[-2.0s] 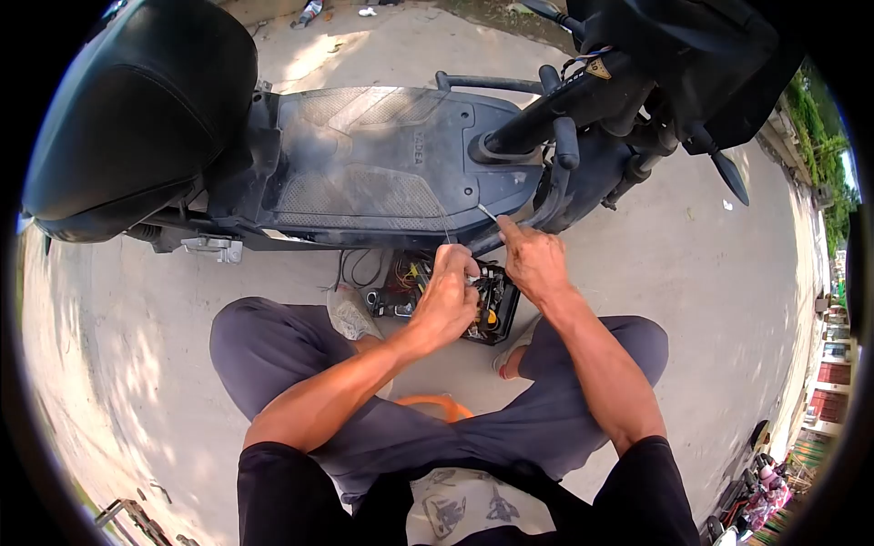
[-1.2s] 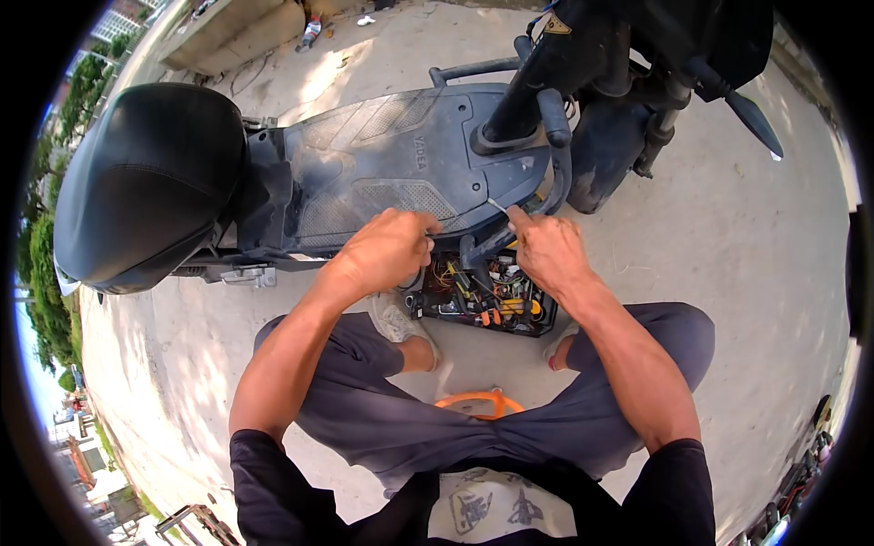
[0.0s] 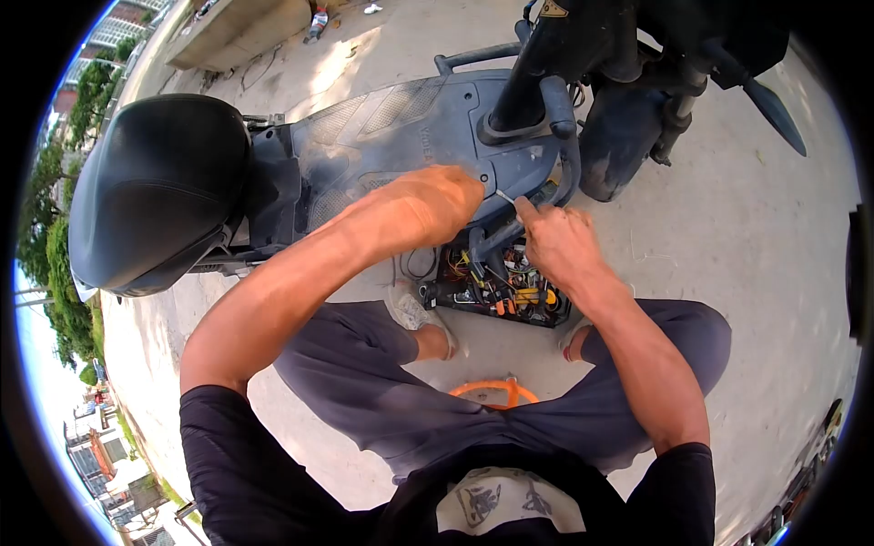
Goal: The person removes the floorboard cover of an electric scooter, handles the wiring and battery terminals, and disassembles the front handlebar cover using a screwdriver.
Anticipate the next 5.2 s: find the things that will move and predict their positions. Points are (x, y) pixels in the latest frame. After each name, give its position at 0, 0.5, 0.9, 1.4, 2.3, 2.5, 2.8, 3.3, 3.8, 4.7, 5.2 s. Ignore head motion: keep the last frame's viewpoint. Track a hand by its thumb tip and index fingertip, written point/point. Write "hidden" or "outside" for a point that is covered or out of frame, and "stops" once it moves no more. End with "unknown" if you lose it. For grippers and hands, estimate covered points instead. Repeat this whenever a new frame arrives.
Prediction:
flat-blade screwdriver: (518, 205) (520, 213) (517, 212) (519, 212) (519, 214) (520, 216) (521, 217) (534, 208) (531, 189) (498, 164) (491, 146)
thin screwdriver: (453, 231) (477, 245) (478, 244) (479, 241) (491, 274) hidden hidden hidden hidden hidden hidden
left hand: (439, 213)/(446, 213) (477, 277)/(477, 254) (480, 278)/(474, 251) (484, 272)/(478, 250) (500, 282)/(488, 263) (480, 219)/(495, 179) (484, 207)/(499, 178) (491, 193)/(501, 176) (487, 184)/(491, 173) (464, 102)/(457, 85) (478, 89)/(473, 64)
right hand: (537, 231)/(531, 211) (527, 215)/(527, 221) (526, 232)/(523, 215) (521, 213)/(514, 213) (521, 221)/(517, 214) (523, 221)/(517, 212) (521, 223)/(516, 212) (539, 213)/(534, 212) (525, 196)/(530, 187) (475, 172)/(498, 174) (466, 165)/(490, 157)

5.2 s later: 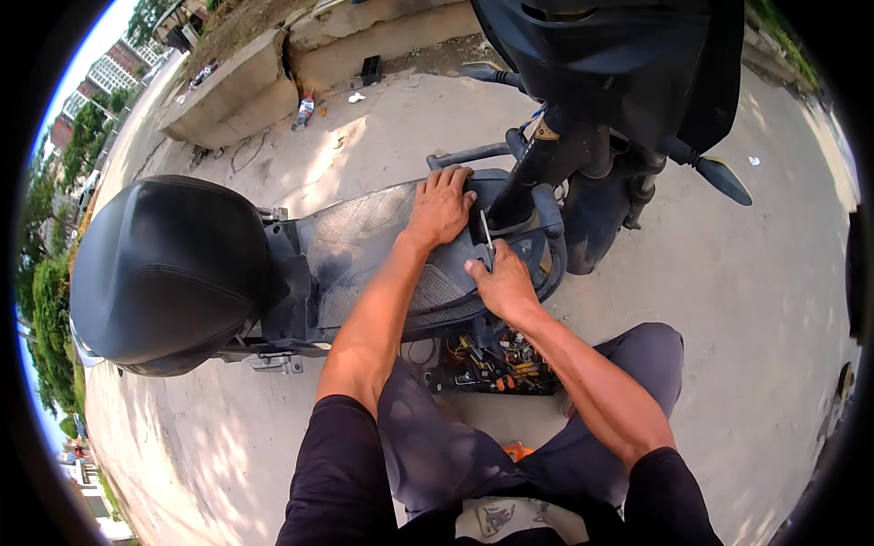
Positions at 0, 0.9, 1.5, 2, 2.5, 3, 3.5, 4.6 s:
gray scooter floorboard cover: (391, 255) (408, 231) (374, 304) (312, 430) (344, 454) (329, 399) (329, 382) (329, 382)
flat-blade screwdriver: (489, 246) (550, 204) (586, 341) (443, 450) (458, 388) (485, 406) (512, 399) hidden
left hand: (472, 192)/(467, 168) (359, 246)/(318, 201) (255, 367)/(272, 356) (284, 494)/(295, 482) (346, 493)/(351, 490) (344, 433)/(343, 426) (254, 448)/(252, 438) (474, 333)/(452, 302)
right hand: (470, 265)/(488, 255) (512, 220)/(523, 218) (514, 387)/(526, 354) (431, 485)/(441, 453) (454, 399)/(467, 401) (495, 415)/(489, 399) (535, 419)/(530, 415) (492, 437)/(486, 421)

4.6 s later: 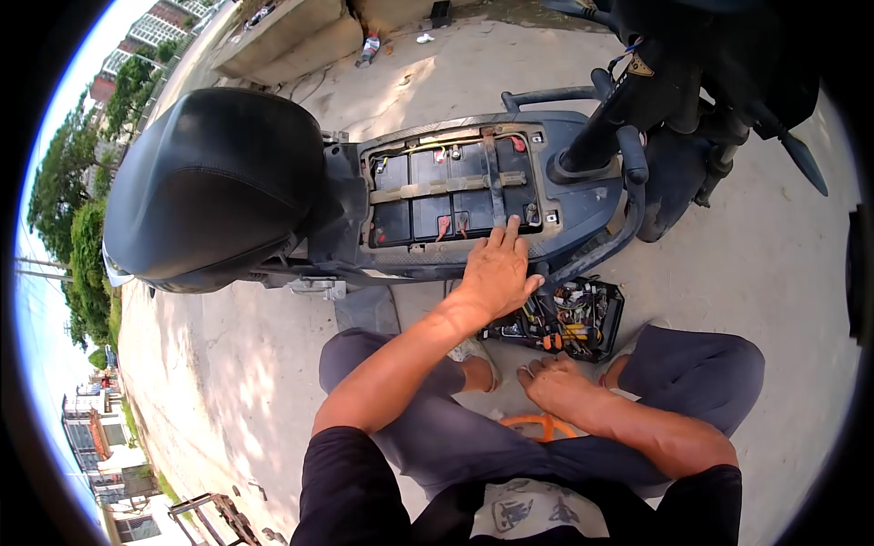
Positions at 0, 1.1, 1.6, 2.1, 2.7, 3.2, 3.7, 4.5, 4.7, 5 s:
black tray of tools: (560, 317) (560, 317) (560, 317) (560, 317) (560, 317) (560, 317) (562, 315) (563, 334) stops
left hand: (536, 277)/(517, 241) (496, 288)/(474, 288) (492, 339)/(482, 313) (571, 320)/(574, 297) (479, 294)/(477, 284) (487, 291)/(472, 270) (546, 290)/(536, 267) (526, 304)/(525, 293) (523, 307)/(523, 298) (518, 304)/(519, 301)
right hand: (534, 395)/(531, 377) (543, 418)/(553, 409) (549, 422)/(550, 424) (562, 422)/(556, 419) (566, 415)/(571, 412) (563, 415)/(564, 417) (551, 424)/(553, 423) (549, 413)/(550, 417) (538, 408)/(535, 407) (544, 409)/(543, 410)

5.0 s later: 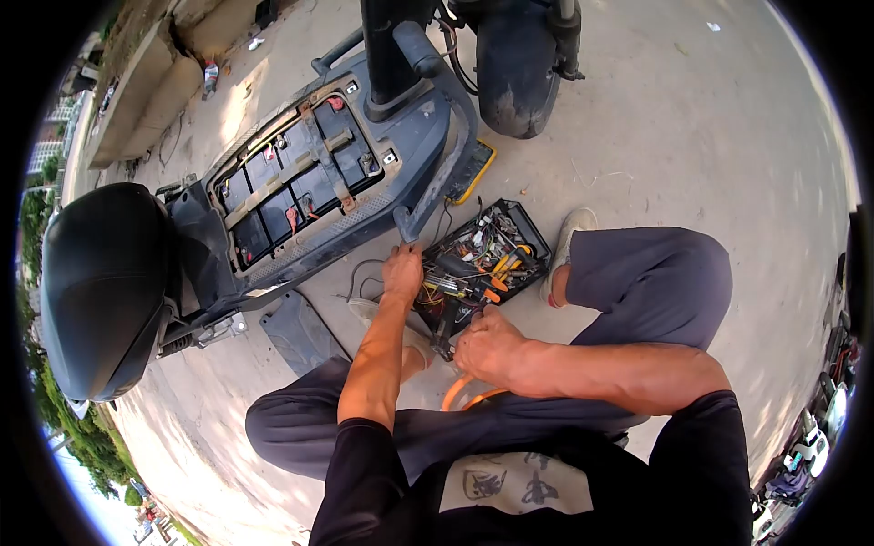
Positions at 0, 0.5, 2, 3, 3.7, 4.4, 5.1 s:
black multimeter probe with lead: hidden (430, 249) (363, 319) (399, 321) (440, 276) (414, 279) (260, 365)
black multimeter probe with lead: hidden hidden (415, 345) (419, 327) (469, 286) (440, 278) (486, 251)
left hand: (416, 257)/(416, 253) (442, 248)/(434, 236) (356, 284)/(385, 283) (397, 313)/(399, 314) (444, 300)/(432, 269) (428, 276)/(424, 270) (237, 296)/(224, 239)
right hand: (476, 356)/(476, 358) (453, 335)/(454, 314) (390, 334)/(376, 319) (430, 337)/(412, 321) (438, 225)/(427, 241) (425, 289)/(431, 301) (451, 183)/(438, 216)

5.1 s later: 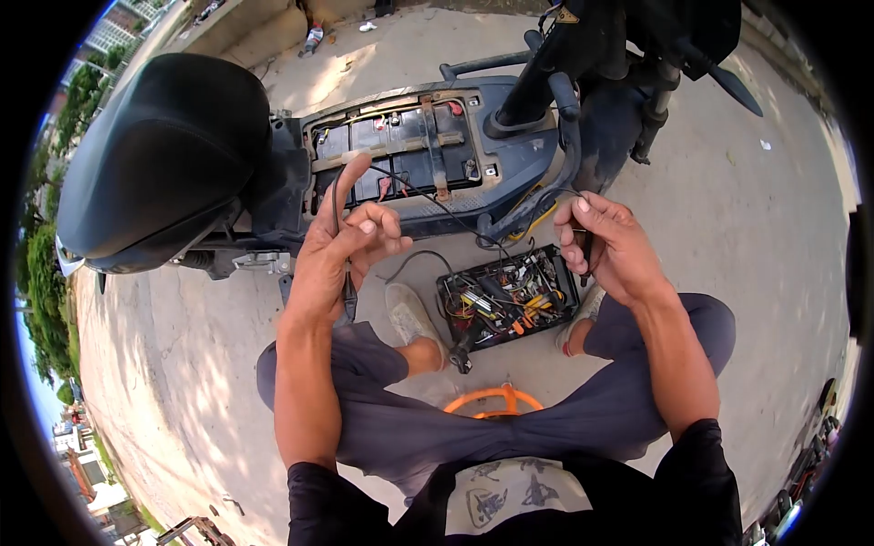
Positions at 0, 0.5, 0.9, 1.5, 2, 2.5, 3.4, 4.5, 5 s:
black multimeter probe with lead: (348, 287) (324, 239) (306, 248) (308, 165) (359, 105) (367, 113) (370, 112) (382, 114) (383, 112)
black multimeter probe with lead: (587, 253) (589, 265) (536, 240) (535, 174) (510, 162) (447, 162) (404, 164) (398, 159) (399, 158)
left hand: (374, 209)/(363, 162) (340, 221)/(360, 194) (296, 224)/(283, 195) (338, 167)/(332, 135) (372, 112)/(367, 94) (361, 102)/(368, 106) (365, 106)/(371, 106) (375, 104)/(376, 107) (382, 102)/(378, 105)
right hand: (580, 197)/(559, 217) (606, 223)/(549, 255) (548, 211)/(516, 211) (533, 164)/(513, 173) (495, 159)/(493, 167) (437, 160)/(431, 166) (398, 170)/(408, 170) (396, 183)/(394, 173) (397, 182)/(395, 173)

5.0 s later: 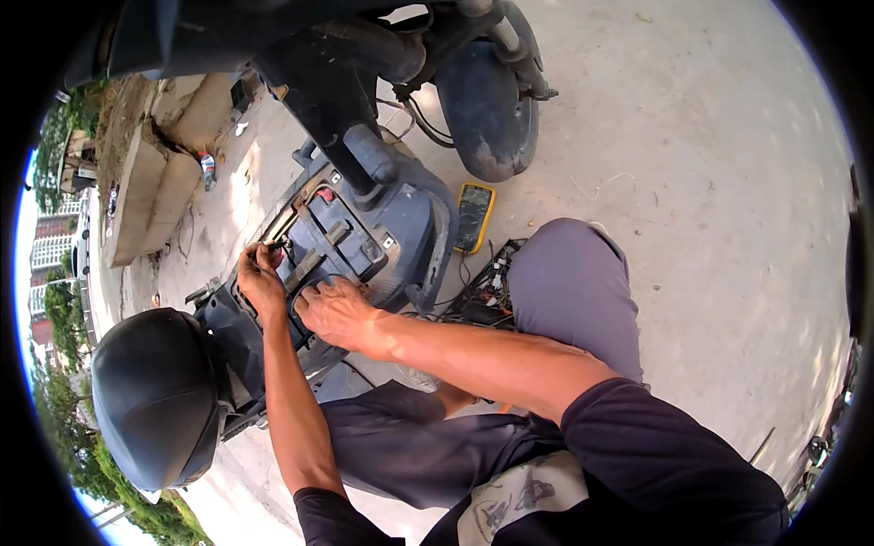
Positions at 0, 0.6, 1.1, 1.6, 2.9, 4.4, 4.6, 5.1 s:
black multimeter probe with lead: (270, 248) (285, 213) (303, 203) (303, 200) stops
black multimeter probe with lead: (303, 291) (332, 277) (373, 242) (373, 231) (374, 223) (366, 238) stops
left hand: (261, 243)/(263, 244) (279, 216)/(283, 211) (294, 202)/(300, 199) (293, 197)/(299, 196) (292, 192)/(298, 194) (296, 200)/(298, 202) stops
right hand: (314, 314)/(310, 304) (328, 292)/(339, 285) (366, 247)/(379, 249) (368, 235)/(371, 237) (365, 229)/(367, 229) (360, 246)/(367, 243) (364, 249)/(380, 251) (367, 252)/(369, 247)

